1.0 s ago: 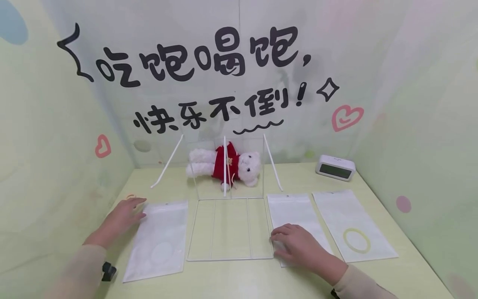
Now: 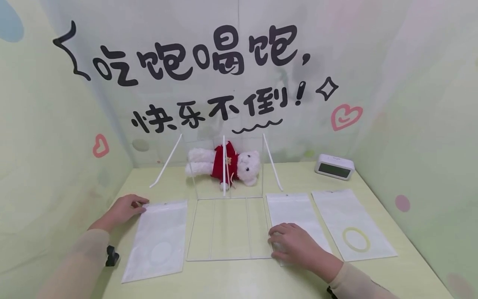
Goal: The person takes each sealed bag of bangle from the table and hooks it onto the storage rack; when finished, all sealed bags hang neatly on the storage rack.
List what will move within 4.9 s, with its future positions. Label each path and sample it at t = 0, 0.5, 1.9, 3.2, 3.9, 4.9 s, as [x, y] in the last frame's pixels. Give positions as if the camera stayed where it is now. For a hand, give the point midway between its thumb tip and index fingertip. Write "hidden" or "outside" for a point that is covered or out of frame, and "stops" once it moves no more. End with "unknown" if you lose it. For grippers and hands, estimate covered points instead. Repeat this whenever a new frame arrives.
sealed bag with white bangle: [158, 240] [157, 239] [158, 231] [157, 218] [150, 215] [161, 196]
left hand: [146, 208] [142, 208] [133, 196] [118, 195] [109, 185] [127, 167]

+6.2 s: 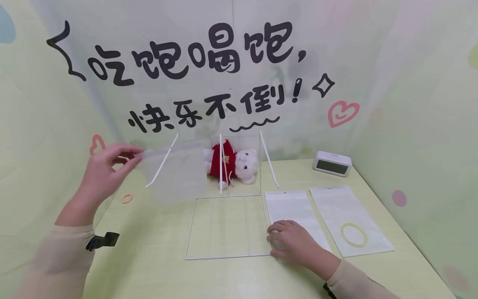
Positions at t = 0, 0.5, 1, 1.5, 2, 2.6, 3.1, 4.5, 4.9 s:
left hand: [139, 156] [138, 192] [168, 228] [185, 250] stops
right hand: [271, 248] [271, 249] [272, 248] [272, 248] [272, 248] [286, 216] [300, 196] [305, 193] [306, 193]

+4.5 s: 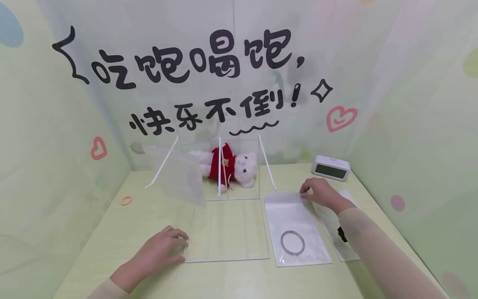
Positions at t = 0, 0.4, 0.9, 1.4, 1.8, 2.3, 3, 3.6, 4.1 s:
sealed bag with brown bangle: [294, 228] [295, 229] [296, 228] [294, 225] [293, 226] [286, 227] [274, 220] [256, 219] [241, 218]
right hand: [303, 196] [304, 196] [306, 196] [309, 193] [310, 195] [301, 201] [286, 198] [260, 194] [244, 189]

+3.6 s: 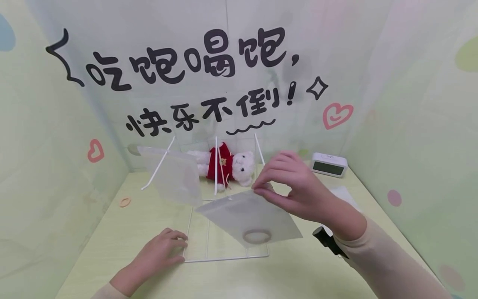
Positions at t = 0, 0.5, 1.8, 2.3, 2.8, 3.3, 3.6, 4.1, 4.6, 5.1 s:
sealed bag with brown bangle: [250, 218] [236, 217] [230, 198] [225, 201] stops
sealed bag with yellow bangle: [344, 202] [344, 202] [344, 202] [344, 202] [344, 202] [344, 202] [344, 202] [344, 202] [344, 202] [353, 219]
right hand: [254, 193] [239, 188] [239, 169] [258, 161] [297, 173] [328, 186] [337, 189] [344, 190] stops

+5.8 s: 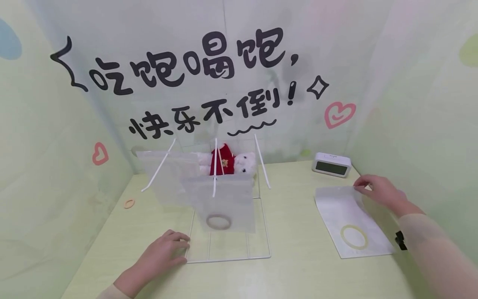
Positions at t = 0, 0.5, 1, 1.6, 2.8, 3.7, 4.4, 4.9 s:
sealed bag with yellow bangle: [351, 222] [353, 221] [342, 221] [305, 239] [278, 218] [272, 212] [258, 197] [249, 187]
right hand: [357, 190] [362, 189] [361, 186] [350, 190] [305, 183] [291, 176] [288, 164] [284, 155]

